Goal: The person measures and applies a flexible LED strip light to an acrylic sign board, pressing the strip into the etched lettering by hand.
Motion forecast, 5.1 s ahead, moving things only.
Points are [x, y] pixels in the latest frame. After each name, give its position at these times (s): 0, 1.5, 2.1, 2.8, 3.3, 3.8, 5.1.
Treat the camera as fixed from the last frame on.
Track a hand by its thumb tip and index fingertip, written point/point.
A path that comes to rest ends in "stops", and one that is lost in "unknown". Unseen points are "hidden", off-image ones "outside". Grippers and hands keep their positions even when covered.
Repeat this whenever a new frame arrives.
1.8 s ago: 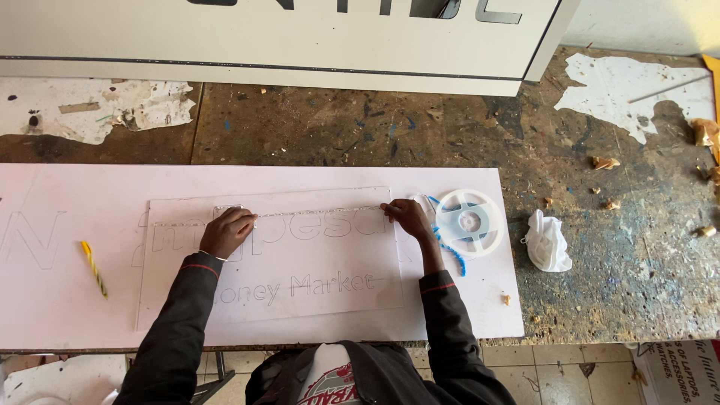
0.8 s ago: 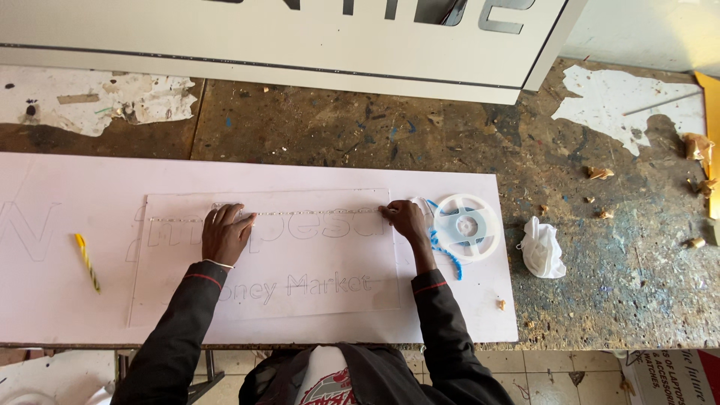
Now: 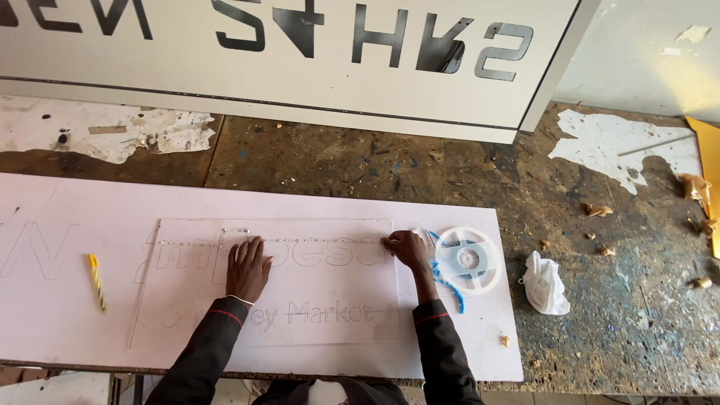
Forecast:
left hand: [273, 255]/[263, 241] [286, 263]/[262, 242] [384, 246]/[381, 242] [382, 241]/[382, 241] stops
right hand: [381, 239]/[385, 245] [379, 240]/[385, 244] [382, 239]/[388, 241] [381, 239]/[392, 252] [377, 246]/[389, 261] [395, 244]/[403, 232] [386, 258]/[392, 269]

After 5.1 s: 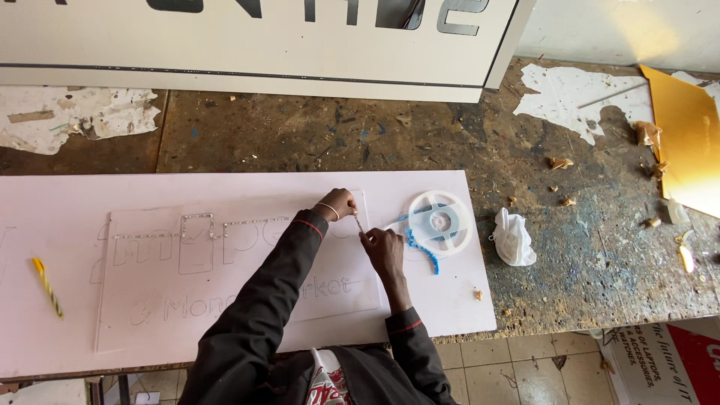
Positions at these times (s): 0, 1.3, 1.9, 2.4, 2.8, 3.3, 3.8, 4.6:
flexible white LED strip: [287, 218] [300, 215] [299, 215] [302, 214] [304, 216] stops
left hand: [358, 212]/[357, 211] [357, 210]/[357, 209] [358, 212]/[357, 208] [360, 223]/[362, 212] [357, 233]/[360, 226] [366, 240]/[361, 225] [367, 238]/[357, 215] [365, 242]/[358, 215]
right hand: [359, 230]/[366, 240] [360, 250]/[358, 267] [357, 252]/[354, 271] [358, 252]/[355, 270] [356, 250]/[355, 270] [358, 252]/[357, 272] [357, 251]/[356, 270] [424, 253]/[421, 253]

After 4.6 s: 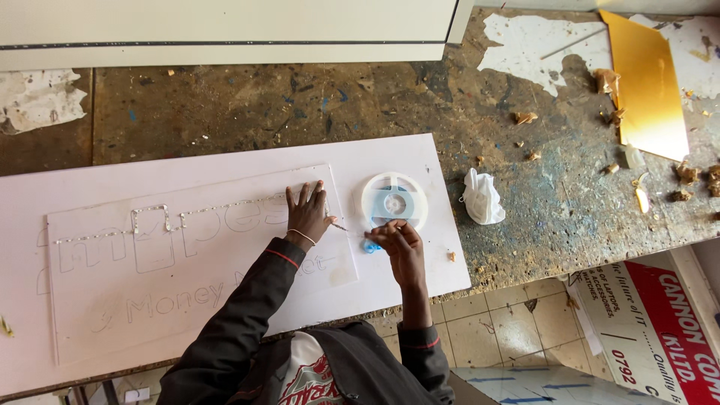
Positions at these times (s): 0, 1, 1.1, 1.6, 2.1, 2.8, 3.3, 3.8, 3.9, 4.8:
white plastic reel: [394, 202] [375, 201] [378, 189] [392, 170] [407, 206] [393, 211] [393, 211] [392, 211] [394, 211] [387, 209]
flexible white LED strip: [270, 199] [319, 190] [321, 188] [325, 208] [324, 192] [326, 204] [326, 201] [327, 204] [330, 205] [325, 175]
left hand: [335, 219]/[324, 192] [325, 241]/[326, 241] [318, 248]/[318, 246] [298, 264]/[293, 261] [260, 230]/[263, 225] [281, 243]/[275, 242] [299, 246]/[297, 242] [282, 233]/[282, 224] [281, 236]/[282, 207] [342, 204]/[350, 198]
right hand: [392, 226]/[390, 226] [387, 214]/[400, 194] [380, 215]/[397, 193] [389, 177]/[402, 163] [367, 222]/[394, 204] [372, 240]/[382, 222] [372, 235]/[384, 219] [371, 231]/[382, 218] [364, 227]/[376, 212] [391, 197]/[388, 178]

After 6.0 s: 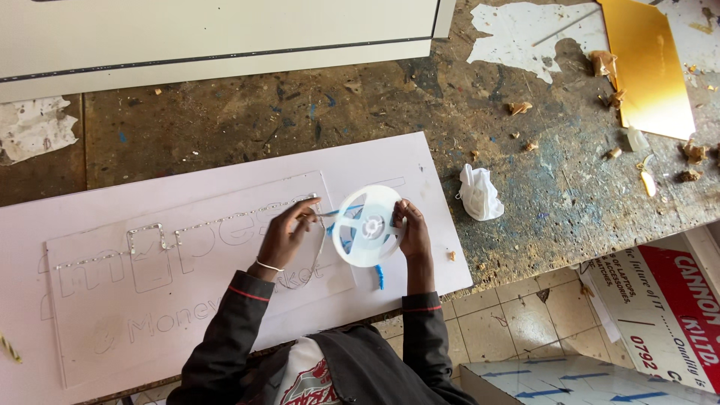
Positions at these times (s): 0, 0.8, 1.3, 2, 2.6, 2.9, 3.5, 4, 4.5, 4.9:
white plastic reel: [370, 226] [406, 176] [406, 185] [363, 224] [364, 231] [364, 211] stops
flexible white LED strip: [315, 264] [320, 263] [317, 274] [319, 279] [322, 274] [320, 280] [319, 275] [323, 277] [317, 292] [317, 284]
blue adhesive backing ribbon: [378, 273] [378, 273] [378, 273] [378, 273] [378, 273] [373, 267] [362, 245] [344, 246] [338, 246] [488, 171]
left hand: [313, 218]/[322, 208] [290, 259]/[288, 239] [255, 220]/[239, 227] [300, 195]/[302, 193] [334, 222]/[337, 218] [341, 229]/[343, 225] [329, 226]/[334, 218] [302, 218]/[307, 215] [243, 206]/[248, 202] [225, 211]/[230, 206]
right hand: [403, 199]/[398, 206] [395, 207]/[401, 203] [390, 223]/[399, 221] [380, 256]/[386, 247] [388, 236]/[403, 227] [340, 227]/[336, 224] [431, 188]/[443, 179] [337, 235]/[334, 223] [342, 259]/[345, 242] [497, 166]/[506, 168]

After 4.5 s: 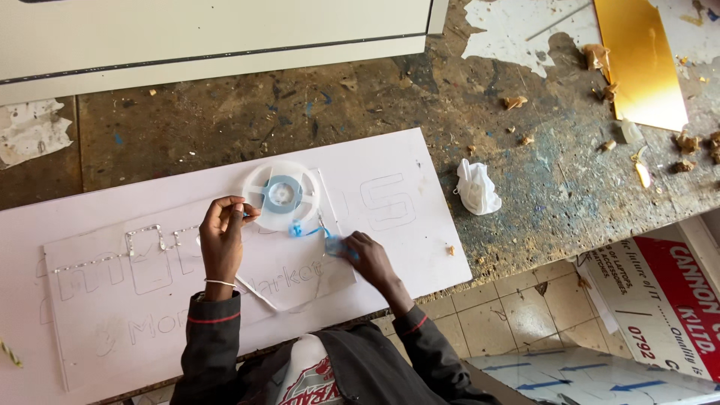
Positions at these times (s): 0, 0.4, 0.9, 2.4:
white plastic reel: [281, 194] [281, 194] [280, 195] [329, 173]
flexible white LED strip: [315, 290] [315, 282] [322, 272] [318, 266]
blue adhesive backing ribbon: [335, 244] [484, 166] [498, 174] [498, 174]
left hand: [238, 207]/[243, 202] [220, 212]/[226, 206] [246, 229]/[243, 224] [220, 219]/[233, 219]
right hand: [339, 258]/[342, 240] [492, 161]/[501, 162] [314, 186]/[326, 183] [362, 180]/[354, 175]

